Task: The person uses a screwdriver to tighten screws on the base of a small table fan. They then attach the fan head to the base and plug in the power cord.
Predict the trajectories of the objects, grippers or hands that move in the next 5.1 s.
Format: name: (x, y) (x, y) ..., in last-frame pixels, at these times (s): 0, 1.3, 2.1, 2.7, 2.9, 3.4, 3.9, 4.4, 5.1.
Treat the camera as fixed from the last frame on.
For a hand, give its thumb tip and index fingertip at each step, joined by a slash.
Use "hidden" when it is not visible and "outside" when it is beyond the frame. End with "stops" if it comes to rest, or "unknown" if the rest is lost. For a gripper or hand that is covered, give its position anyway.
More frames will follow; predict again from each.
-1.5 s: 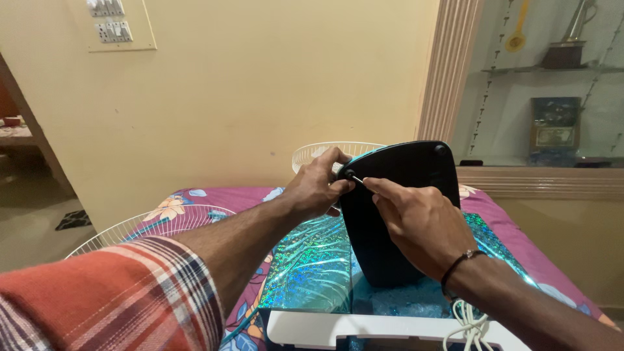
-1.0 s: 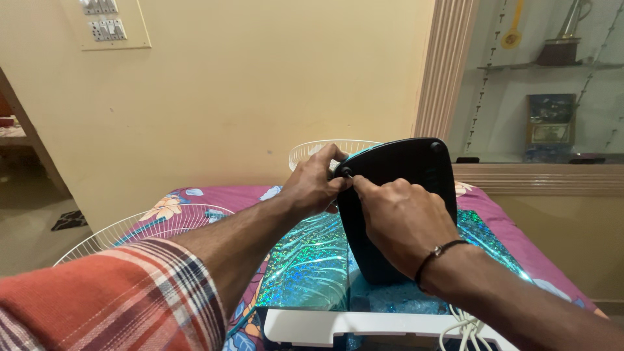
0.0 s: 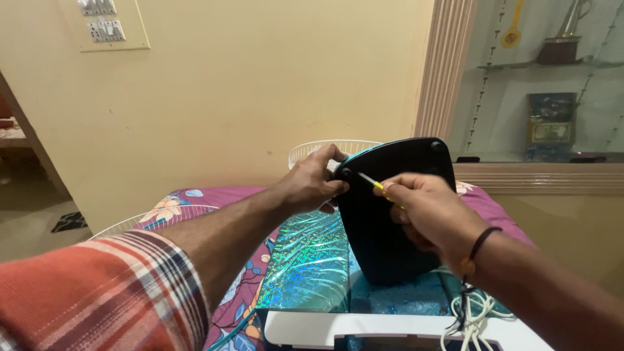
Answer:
yellow-handled screwdriver: (381, 189) (369, 188) (370, 195) (378, 193) (375, 190) (369, 185) (366, 186) (367, 193) (375, 195)
right hand: (386, 184)/(378, 198) (373, 194)/(366, 184) (377, 189)/(359, 190) (373, 201)/(365, 175) (375, 199)/(367, 177) (376, 195)/(361, 178) (374, 189)/(365, 200) (376, 186)/(358, 186) (373, 204)/(371, 184)

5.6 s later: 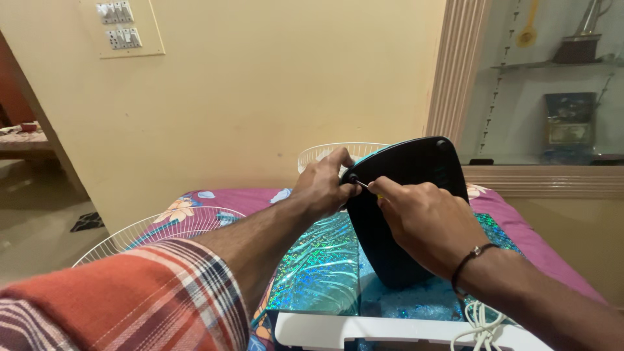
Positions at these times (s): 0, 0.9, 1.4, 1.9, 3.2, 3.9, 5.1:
right hand: (382, 203)/(376, 189) (391, 195)/(390, 204) (379, 198)/(378, 190) (378, 200)/(375, 186) (390, 200)/(375, 213) (375, 197)/(375, 183) (381, 194)/(378, 189)

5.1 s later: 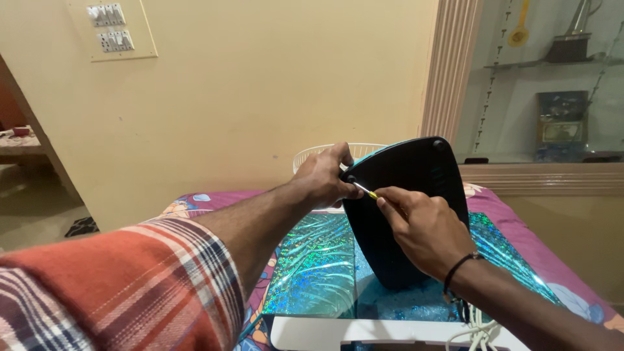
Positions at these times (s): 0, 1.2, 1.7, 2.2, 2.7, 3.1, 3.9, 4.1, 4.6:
right hand: (378, 199)/(376, 193) (381, 197)/(368, 207) (375, 206)/(374, 186) (386, 205)/(380, 198) (377, 191)/(371, 210) (378, 189)/(363, 198) (380, 206)/(381, 195) (378, 206)/(377, 193) (375, 190)/(375, 191)

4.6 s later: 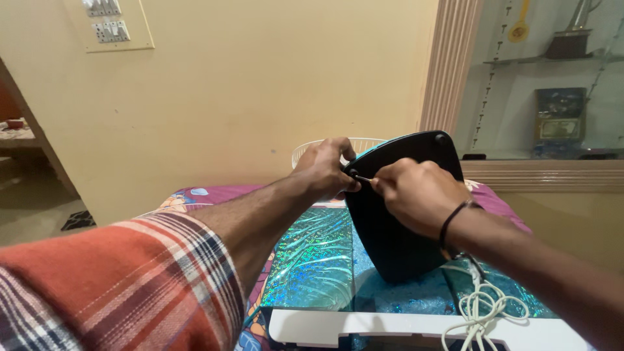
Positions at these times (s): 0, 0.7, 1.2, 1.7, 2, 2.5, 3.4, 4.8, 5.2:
yellow-handled screwdriver: (372, 181) (371, 196) (403, 191) (456, 178) (403, 182) (389, 182) (371, 185) (420, 206) (502, 248)
right hand: (377, 181)/(377, 182) (375, 186)/(359, 189) (413, 187)/(394, 204) (451, 186)/(446, 191) (393, 195)/(389, 173) (383, 192)/(372, 170) (366, 184)/(366, 185) (430, 199)/(408, 213) (484, 234)/(473, 245)

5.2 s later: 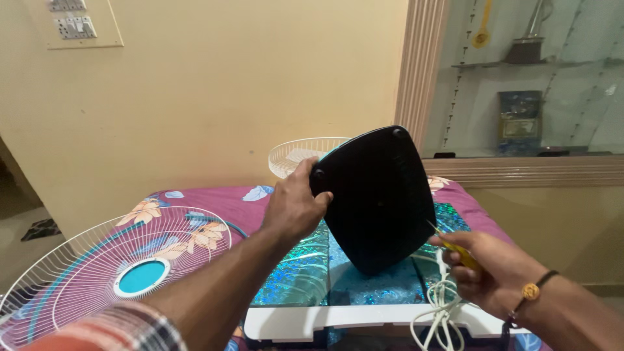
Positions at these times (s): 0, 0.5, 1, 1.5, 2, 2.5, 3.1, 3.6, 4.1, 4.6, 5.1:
yellow-handled screwdriver: (453, 248) (534, 294) (500, 285) (482, 269) (474, 277) stops
left hand: (327, 196)/(313, 162) (371, 232)/(366, 206) (400, 246)/(406, 235) (414, 261)/(422, 246) (452, 260)/(453, 244) (487, 276)/(479, 259) (406, 302)/(401, 277) (424, 347)/(416, 305) outside/(561, 350) outside outside
right hand: (446, 235)/(436, 245) (505, 310)/(513, 318) (504, 301)/(506, 297) (482, 285)/(491, 280) (525, 305)/(526, 299) outside outside outside outside outside outside

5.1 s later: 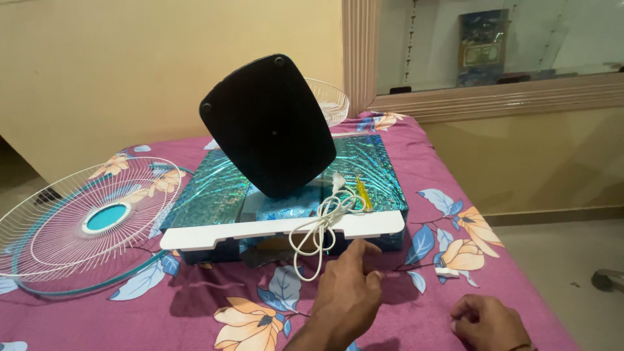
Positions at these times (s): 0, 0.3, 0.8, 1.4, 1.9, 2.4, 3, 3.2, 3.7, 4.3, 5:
small black rubber foot: (454, 326) (466, 274) (447, 241) (266, 234) (261, 211) (297, 200) (263, 118) (224, 114) (186, 112) (146, 112) (121, 123)
small metal screw: hidden hidden hidden hidden hidden (421, 207) (300, 111) (280, 115) (258, 127) (237, 128) (215, 137)
left hand: (376, 275)/(374, 255) (399, 265)/(395, 249) (435, 245)/(435, 237) (290, 224)/(283, 216) (282, 215)/(275, 201) (307, 205)/(305, 193) (290, 130)/(287, 117) (268, 130)/(265, 118) (255, 132)/(254, 121) (234, 135)/(237, 122) (219, 140)/(226, 133)
right hand: (458, 328)/(460, 320) (462, 274)/(463, 285) (455, 241)/(446, 255) (416, 271)/(410, 267) (418, 280)/(412, 276) (424, 208)/(422, 209) (316, 109)/(316, 106) (287, 115)/(288, 111) (260, 130)/(262, 130) (236, 124)/(241, 126) (216, 139)/(222, 134)

